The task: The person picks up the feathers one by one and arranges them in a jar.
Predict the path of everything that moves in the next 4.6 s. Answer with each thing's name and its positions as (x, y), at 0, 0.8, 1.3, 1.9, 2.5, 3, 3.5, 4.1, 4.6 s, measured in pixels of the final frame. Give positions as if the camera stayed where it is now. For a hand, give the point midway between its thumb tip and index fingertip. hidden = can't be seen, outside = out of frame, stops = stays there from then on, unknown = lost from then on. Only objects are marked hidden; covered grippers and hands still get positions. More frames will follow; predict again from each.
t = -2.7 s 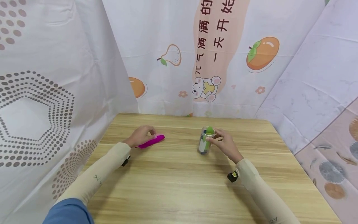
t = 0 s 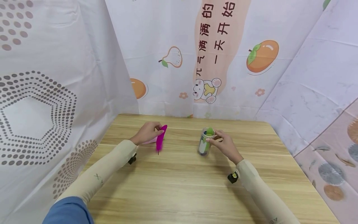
magenta feather: (161, 139) (166, 133) (172, 131) (180, 127) (187, 121) (193, 118) (199, 115) (205, 126) (207, 133)
left hand: (161, 132) (166, 126) (172, 123) (179, 119) (186, 112) (191, 109) (197, 106) (205, 117) (208, 126)

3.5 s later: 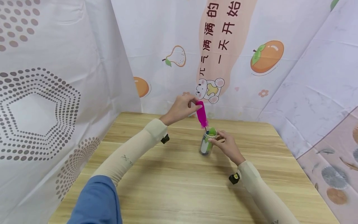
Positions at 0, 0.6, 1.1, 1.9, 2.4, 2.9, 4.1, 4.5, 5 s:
magenta feather: (202, 115) (208, 126) (209, 133) (211, 135) stops
left hand: (200, 106) (207, 117) (210, 126) (212, 133) (212, 133) (204, 127) (177, 126) (173, 128) (164, 130)

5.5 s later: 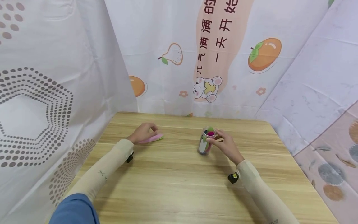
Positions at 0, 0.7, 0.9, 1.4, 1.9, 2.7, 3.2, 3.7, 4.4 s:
light pink feather: (152, 139) (159, 135) (159, 135) (156, 137) (147, 142) stops

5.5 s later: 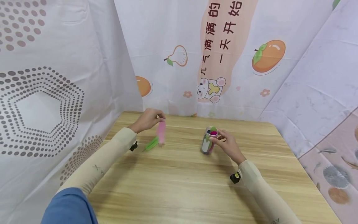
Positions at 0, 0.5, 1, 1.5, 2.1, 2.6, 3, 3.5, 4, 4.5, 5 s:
light pink feather: (162, 132) (168, 127) (175, 124) (185, 120) (199, 113) (210, 110) (215, 122) (212, 130) (212, 133) (212, 133) hidden
left hand: (163, 121) (167, 117) (174, 112) (186, 107) (200, 99) (213, 97) (218, 111) (214, 125) (214, 133) (213, 132) (207, 129)

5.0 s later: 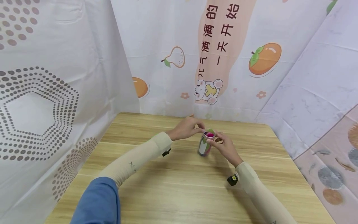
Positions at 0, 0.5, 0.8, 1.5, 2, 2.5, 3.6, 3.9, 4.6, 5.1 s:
green feather: (153, 142) (153, 142) (153, 142) (153, 142) (153, 142) (152, 139) (151, 138) (152, 137) (159, 132) (168, 131)
left hand: (204, 131) (184, 129) (172, 130) (157, 135) (152, 135) (152, 139) (153, 136) (155, 133) (158, 127) (163, 124)

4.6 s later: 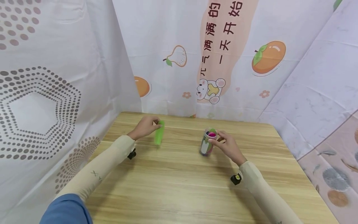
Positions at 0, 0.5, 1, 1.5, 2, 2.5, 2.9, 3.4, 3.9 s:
green feather: (159, 133) (167, 130) (169, 127) (171, 121) (176, 117) (186, 114) (196, 113) (205, 117) (209, 125)
left hand: (160, 127) (165, 123) (167, 120) (168, 113) (172, 109) (180, 105) (190, 104) (200, 110) (206, 119)

